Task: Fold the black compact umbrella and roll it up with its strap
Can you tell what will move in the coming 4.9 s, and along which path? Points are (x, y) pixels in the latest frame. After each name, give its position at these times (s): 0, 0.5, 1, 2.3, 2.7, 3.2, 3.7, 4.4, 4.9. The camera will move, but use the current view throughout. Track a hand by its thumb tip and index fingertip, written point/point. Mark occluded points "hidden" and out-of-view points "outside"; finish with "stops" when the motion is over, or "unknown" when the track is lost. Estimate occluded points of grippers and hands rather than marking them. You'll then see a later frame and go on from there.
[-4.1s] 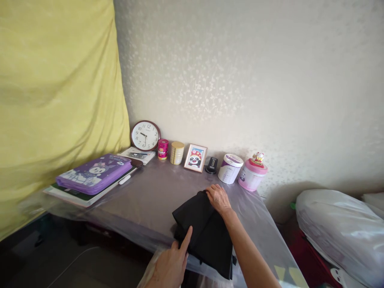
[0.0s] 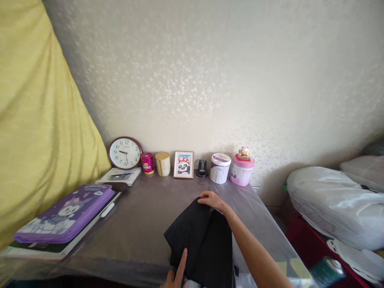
right hand: (199, 201)/(199, 200) (204, 195)/(202, 198) (203, 203)/(201, 198) (203, 200)/(203, 204) (236, 227)/(229, 218) (233, 249)/(221, 244) (230, 243)/(221, 244) (188, 215)/(183, 214) (184, 216)/(181, 216)

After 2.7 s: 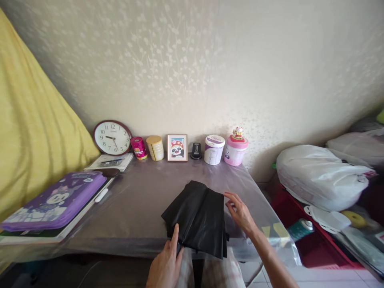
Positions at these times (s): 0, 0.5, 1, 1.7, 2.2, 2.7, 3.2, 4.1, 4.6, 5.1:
black compact umbrella: (197, 218) (196, 217) (194, 216) (192, 219) (192, 220) (192, 218) (191, 214) (193, 208) (191, 215) (191, 214)
left hand: (178, 248)/(176, 226) (179, 246)/(176, 225) (179, 245)/(175, 224) (181, 246)/(177, 224) (181, 248)/(176, 222) (179, 249)/(184, 226) (180, 248)/(181, 225) (180, 250)/(180, 235) (179, 249)/(177, 225) (177, 248)/(179, 225)
right hand: (228, 202)/(222, 194) (225, 220)/(214, 217) (222, 216)/(214, 217) (183, 194)/(178, 194) (179, 195)/(177, 196) (177, 197)/(175, 197) (187, 212)/(182, 206) (161, 228)/(158, 231) (209, 198)/(203, 196) (212, 231)/(206, 224)

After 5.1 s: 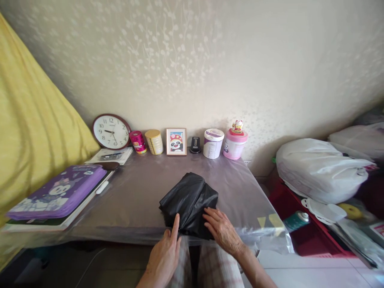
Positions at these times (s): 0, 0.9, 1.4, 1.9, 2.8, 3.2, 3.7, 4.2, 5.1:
left hand: (175, 237)/(177, 216) (176, 233)/(174, 212) (177, 230)/(173, 211) (177, 233)/(173, 211) (176, 236)/(168, 212) (175, 238)/(180, 215) (176, 236)/(175, 213) (175, 236)/(173, 212) (173, 233)/(170, 211)
right hand: (209, 221)/(203, 215) (220, 212)/(211, 204) (214, 208)/(205, 204) (194, 185)/(188, 183) (171, 187)/(170, 188) (170, 188)/(170, 190) (171, 188)/(169, 189) (189, 177)/(186, 175) (208, 170)/(203, 173)

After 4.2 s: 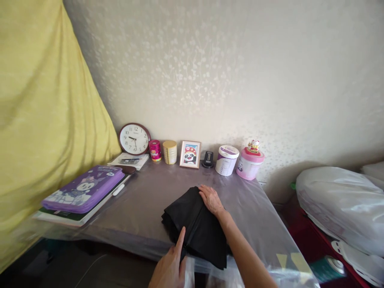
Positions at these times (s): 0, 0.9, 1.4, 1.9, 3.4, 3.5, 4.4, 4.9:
black compact umbrella: (196, 225) (196, 225) (196, 226) (196, 227) (193, 232) stops
right hand: (201, 192)/(198, 190) (221, 188)/(215, 191) unknown

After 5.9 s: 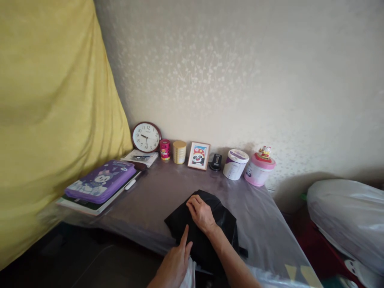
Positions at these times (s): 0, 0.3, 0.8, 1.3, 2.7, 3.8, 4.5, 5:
left hand: (188, 240)/(187, 226) (191, 246)/(187, 227) (191, 249)/(189, 228) (191, 250)/(189, 229) (190, 254)/(190, 231) (190, 246)/(188, 231) (190, 241)/(192, 227) (191, 240)/(192, 227)
right hand: (189, 204)/(186, 205) (193, 214)/(190, 214) (202, 206)/(197, 204) (213, 204)/(207, 202) (199, 209)/(195, 209) (243, 232)/(234, 223) (232, 235)/(227, 232) (212, 206)/(209, 205)

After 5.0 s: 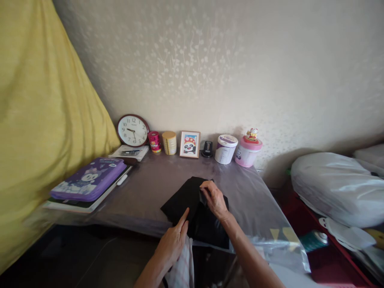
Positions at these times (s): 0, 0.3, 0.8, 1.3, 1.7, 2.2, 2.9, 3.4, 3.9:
left hand: (186, 221)/(187, 209) (184, 220)/(187, 208) (185, 219)/(186, 212) (182, 220)/(177, 210) (182, 218)/(171, 206) (183, 219)/(185, 209) (185, 218)/(181, 206) (187, 217)/(181, 204) (186, 220)/(182, 208)
right hand: (204, 188)/(200, 188) (195, 185)/(191, 184) (187, 186)/(183, 186) (196, 196)/(192, 194) (201, 188)/(197, 183) (194, 188)/(190, 187) (229, 192)/(226, 191) (221, 203)/(219, 202) (221, 201)/(219, 205)

